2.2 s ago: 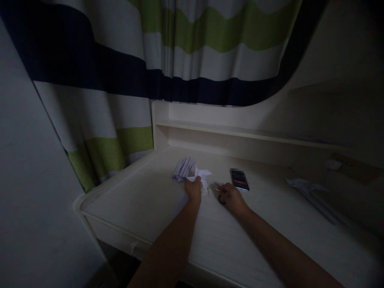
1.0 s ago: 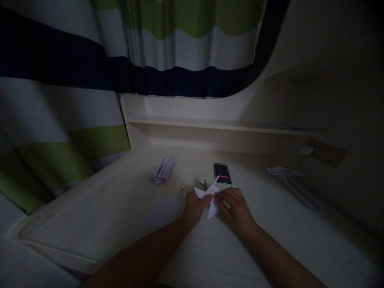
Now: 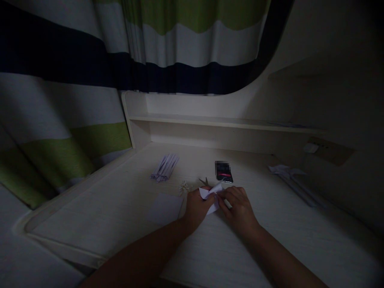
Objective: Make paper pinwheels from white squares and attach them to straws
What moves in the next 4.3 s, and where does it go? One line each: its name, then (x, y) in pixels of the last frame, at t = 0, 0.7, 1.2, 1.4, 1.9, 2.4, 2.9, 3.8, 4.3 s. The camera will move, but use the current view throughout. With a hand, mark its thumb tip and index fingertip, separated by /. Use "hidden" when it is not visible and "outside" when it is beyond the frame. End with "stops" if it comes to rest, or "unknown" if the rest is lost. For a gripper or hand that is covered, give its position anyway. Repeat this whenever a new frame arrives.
white paper pinwheel: (212, 196) (217, 192) (219, 193) (221, 193) (219, 191) (213, 192) (215, 191) stops

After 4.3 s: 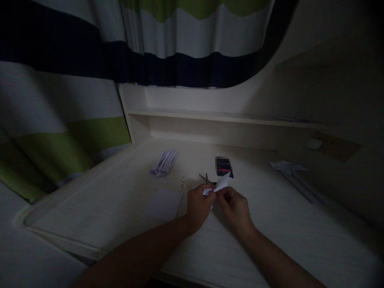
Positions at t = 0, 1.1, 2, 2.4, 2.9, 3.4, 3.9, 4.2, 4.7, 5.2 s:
left hand: (212, 192)/(215, 188) (213, 189)/(212, 184) (216, 192)/(216, 187) (214, 190)/(213, 187) (215, 192)/(209, 183) (216, 191)/(212, 185) (216, 191)/(211, 185) (220, 196)/(218, 193) (220, 193)/(219, 193) (218, 193)/(217, 192)
right hand: (218, 193)/(217, 195) (218, 192)/(217, 188) (219, 194)/(218, 195) (220, 195)/(217, 193) (222, 189)/(220, 191) (225, 185)/(223, 187) (227, 188)/(223, 181) (228, 191)/(223, 185) stops

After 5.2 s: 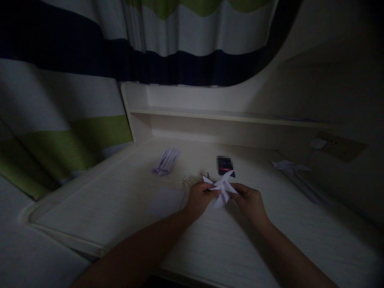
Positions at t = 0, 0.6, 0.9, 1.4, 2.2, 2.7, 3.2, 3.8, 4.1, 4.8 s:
left hand: (220, 192)/(219, 191) (219, 195)/(213, 175) (216, 189)/(208, 174) (218, 191)/(210, 175) (217, 185)/(214, 179) (219, 195)/(218, 188) (217, 196)/(218, 193) (217, 195)/(221, 188) (216, 185)/(218, 182) (217, 186)/(217, 181)
right hand: (228, 191)/(224, 186) (226, 195)/(221, 190) (230, 187)/(228, 181) (223, 194)/(220, 191) (223, 195)/(221, 195) (222, 198)/(218, 197) (221, 198)/(218, 196) (224, 197)/(219, 194) (225, 195)/(221, 193) (230, 191)/(227, 187)

